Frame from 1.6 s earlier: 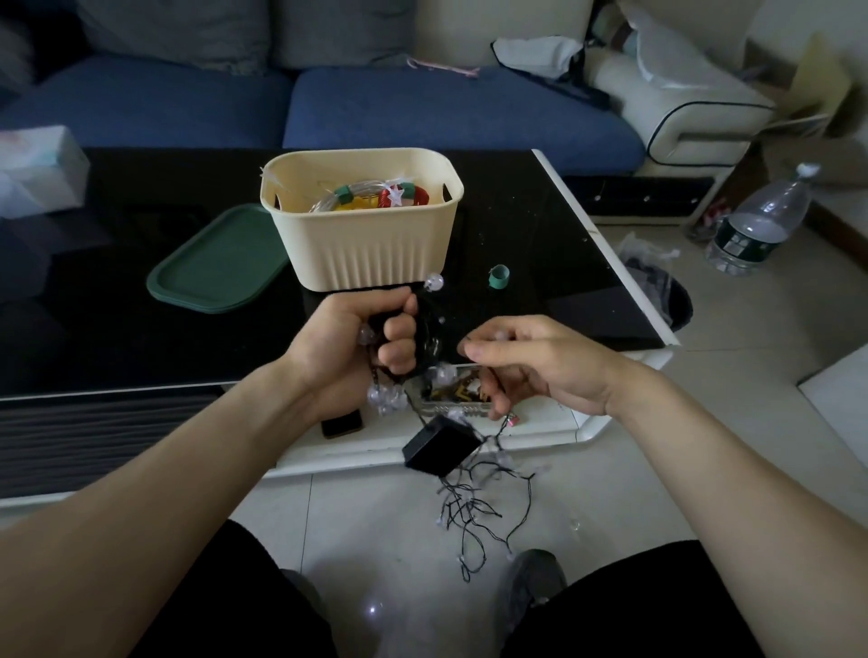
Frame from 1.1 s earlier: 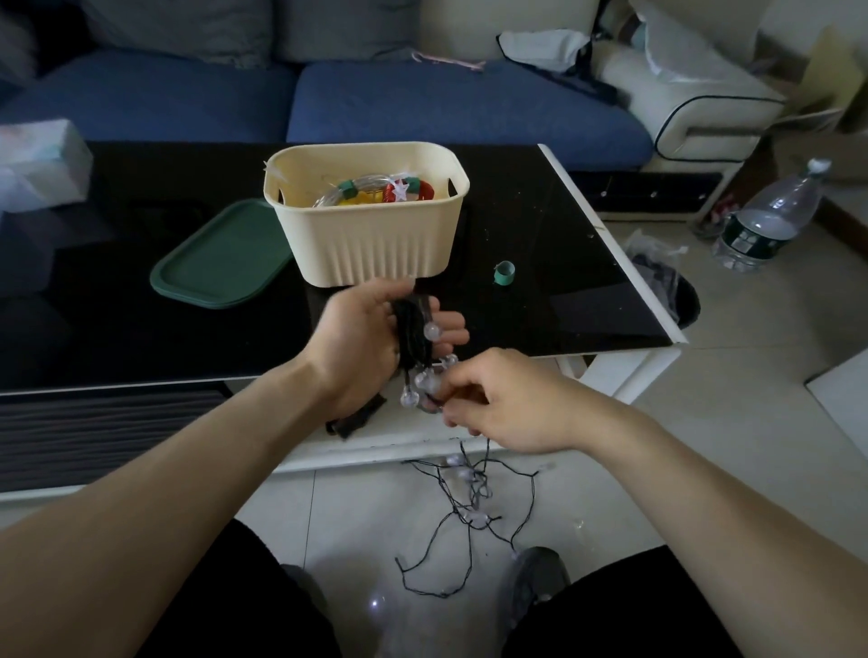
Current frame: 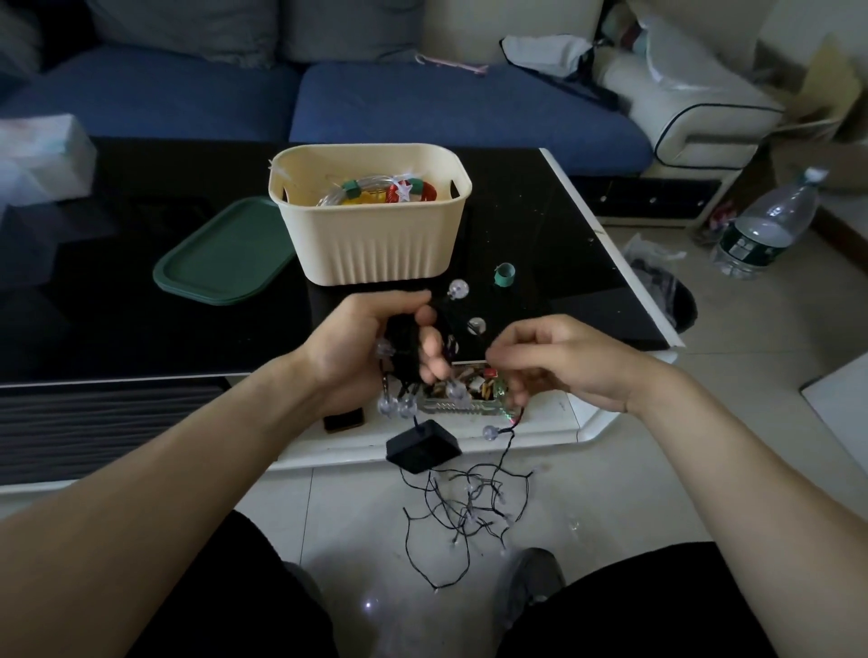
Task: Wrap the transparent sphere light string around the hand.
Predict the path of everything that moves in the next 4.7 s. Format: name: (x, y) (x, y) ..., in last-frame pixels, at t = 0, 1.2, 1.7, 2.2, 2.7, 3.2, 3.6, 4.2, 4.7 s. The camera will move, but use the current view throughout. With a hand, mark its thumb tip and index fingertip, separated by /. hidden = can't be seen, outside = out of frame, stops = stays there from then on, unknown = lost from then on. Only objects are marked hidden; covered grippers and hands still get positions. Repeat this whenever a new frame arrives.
black string of clear globe lights: (414, 369) (424, 399) (405, 355) (424, 391) (423, 404) (432, 391) (418, 366) (403, 351) (417, 393)
left hand: (432, 300)/(425, 323) (473, 359)/(453, 389) (389, 271)/(402, 289) (458, 354)/(449, 362) (466, 340)/(455, 394) (465, 350)/(462, 386) (432, 302)/(430, 329) (399, 292)/(414, 301) (460, 342)/(461, 387)
right hand: (485, 361)/(490, 371) (474, 370)/(489, 365) (478, 351)/(481, 384) (439, 395)/(441, 416) (449, 385)/(458, 369) (476, 340)/(477, 309) (464, 332)/(478, 363) (422, 398)/(430, 424) (430, 380)/(443, 382)

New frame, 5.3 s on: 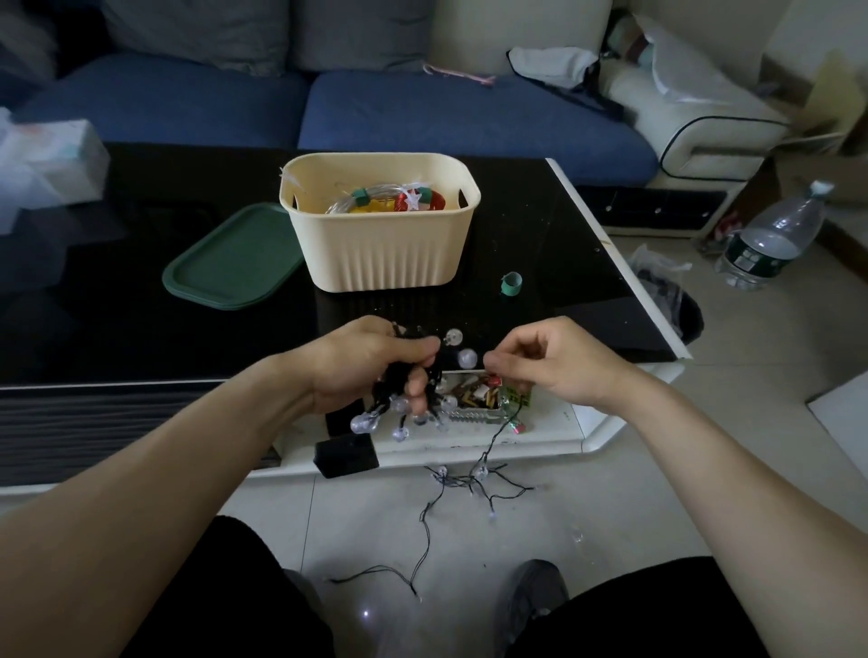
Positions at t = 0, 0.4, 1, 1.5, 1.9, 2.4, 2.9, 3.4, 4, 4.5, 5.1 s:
black string of clear globe lights: (414, 387) (405, 375) (420, 396) (410, 388) (423, 399) (407, 412) (428, 386) (433, 366) (421, 369) (409, 361) (390, 354)
left hand: (438, 347)/(418, 378) (412, 311)/(421, 324) (440, 383)/(440, 380) (453, 368)/(449, 359) (439, 396)/(459, 395) (447, 397)/(440, 412) (431, 421)/(434, 416) (447, 374)/(446, 366) (400, 394)/(405, 368) (414, 316)/(415, 334) (404, 315)/(419, 337)
right hand: (485, 361)/(488, 372) (425, 389)/(445, 421) (438, 383)/(457, 374) (446, 377)/(458, 366) (448, 379)/(461, 379) (451, 391)/(441, 371) (436, 417)/(416, 329) (449, 365)/(441, 340) (419, 401)/(425, 343) (506, 357)/(506, 359) (552, 336)/(558, 344)

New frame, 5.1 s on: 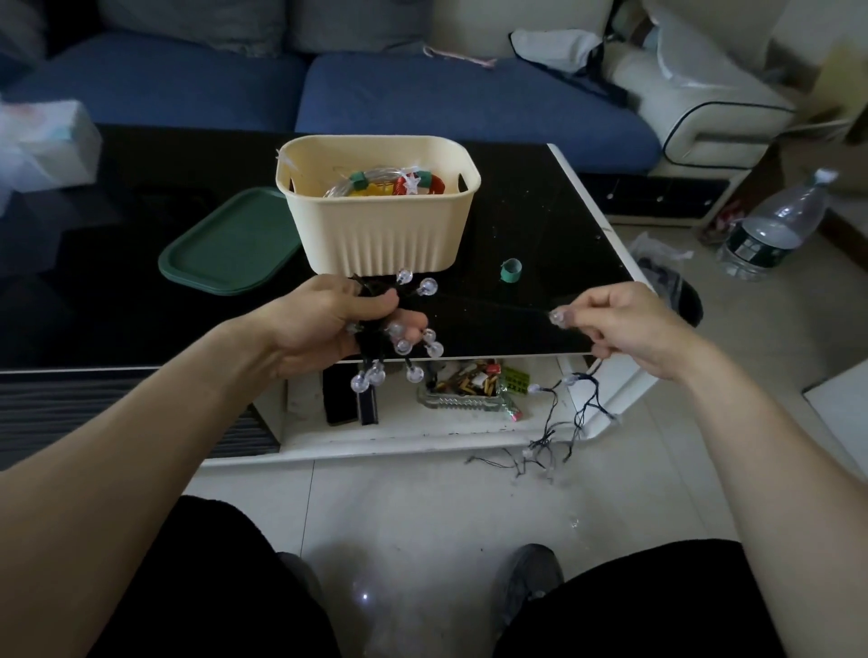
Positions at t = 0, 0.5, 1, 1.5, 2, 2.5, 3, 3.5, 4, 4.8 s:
black string of clear globe lights: (388, 339) (426, 363) (429, 372) (402, 317) (364, 315) (425, 368) (392, 307) (357, 332) (395, 330) (424, 384)
left hand: (402, 300)/(418, 322) (450, 306)/(458, 335) (472, 330)/(457, 362) (405, 265)/(401, 277) (366, 256)/(362, 269) (444, 328)/(460, 347) (399, 261)/(400, 273) (371, 298)/(369, 307) (404, 292)/(412, 285) (466, 331)/(470, 373)
right hand: (551, 323)/(557, 330) (442, 409)/(445, 417) (461, 330)/(483, 334) (483, 330)/(491, 369) (450, 391)/(465, 405) (460, 376)/(466, 368) (435, 396)/(446, 413) (498, 306)/(498, 333) (472, 359)/(477, 376) (432, 361)/(465, 350)

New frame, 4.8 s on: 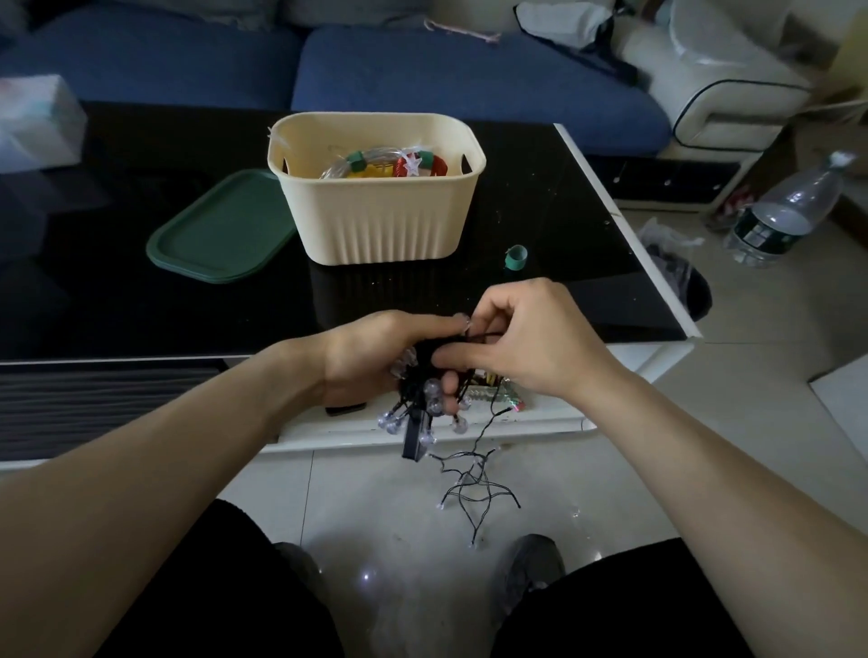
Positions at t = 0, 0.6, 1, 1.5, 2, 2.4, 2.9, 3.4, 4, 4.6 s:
black string of clear globe lights: (426, 380) (416, 318) (397, 323) (420, 369) (417, 357) (380, 293) (414, 348) (429, 383) (429, 349) (386, 292)
left hand: (471, 324)/(475, 368) (403, 253)/(413, 275) (406, 250)/(425, 270) (457, 348)/(451, 377) (434, 337)/(422, 360) (365, 240)/(363, 249) (452, 301)/(452, 325) (481, 345)/(482, 377) (435, 297)/(437, 325) (356, 230)/(364, 249)
right hand: (434, 356)/(469, 344) (461, 322)/(458, 365) (421, 384)/(405, 398) (443, 345)/(484, 327) (464, 324)/(466, 351) (467, 340)/(470, 379) (423, 403)/(413, 412) (446, 366)/(458, 353) (494, 325)/(467, 364) (459, 365)/(470, 388)

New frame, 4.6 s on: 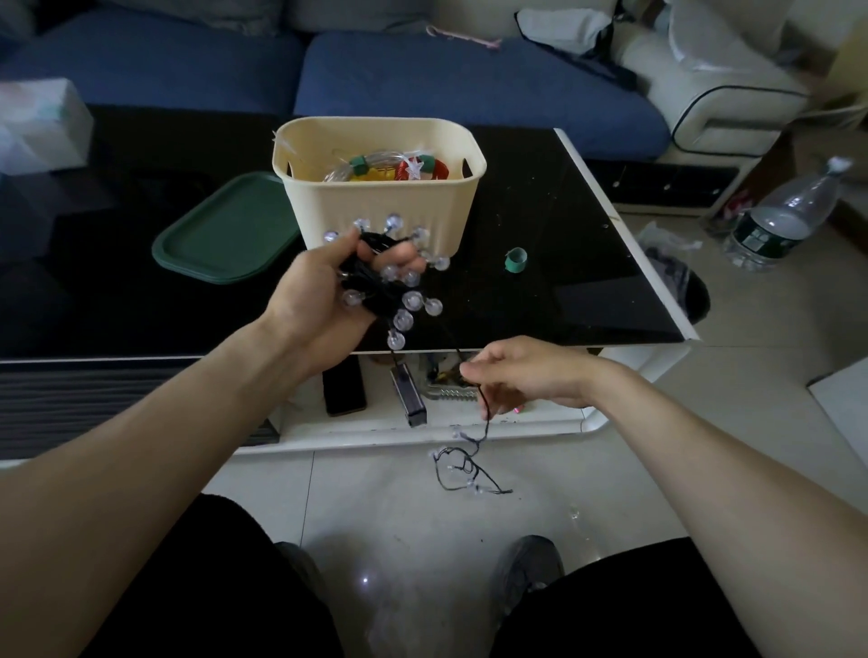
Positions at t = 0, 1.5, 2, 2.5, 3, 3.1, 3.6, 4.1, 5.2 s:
black string of clear globe lights: (388, 293) (412, 320) (377, 303) (430, 359) (436, 385) (436, 388) (428, 375) (404, 361) (399, 359)
left hand: (359, 232)/(367, 250) (410, 271)/(398, 288) (355, 238)/(375, 255) (457, 316)/(461, 350) (475, 351)/(468, 387) (476, 360)/(468, 390) (458, 334)/(435, 358) (422, 316)/(411, 340) (416, 313)/(408, 347)
right hand: (459, 365)/(470, 387) (489, 337)/(484, 363) (452, 393)/(455, 416) (447, 368)/(462, 390) (449, 375)/(474, 344) (451, 379)/(480, 342) (460, 361)/(471, 357) (490, 359)/(483, 364) (510, 362)/(492, 362)

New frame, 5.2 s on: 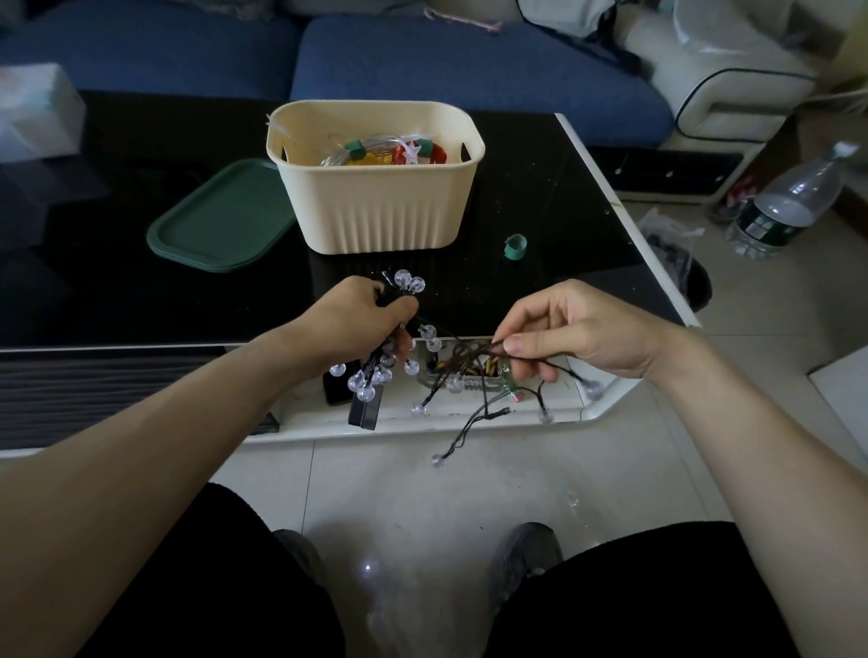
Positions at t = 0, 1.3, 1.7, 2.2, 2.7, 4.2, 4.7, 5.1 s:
black string of clear globe lights: (396, 346) (406, 356) (397, 343) (376, 329) (407, 350) (394, 352) (395, 348) (378, 342)
left hand: (413, 300)/(406, 334) (437, 310)/(422, 349) (416, 291)/(411, 327) (383, 278)/(383, 305) (432, 298)/(423, 331) (423, 303)/(413, 332) (418, 295)/(415, 325) (399, 289)/(396, 321)
right hand: (508, 349)/(490, 349) (477, 421)/(466, 406) (481, 422)/(469, 416) (497, 416)/(470, 358) (462, 350)/(461, 353) (463, 380)/(472, 374) (447, 394)/(437, 388) (478, 415)/(473, 418)

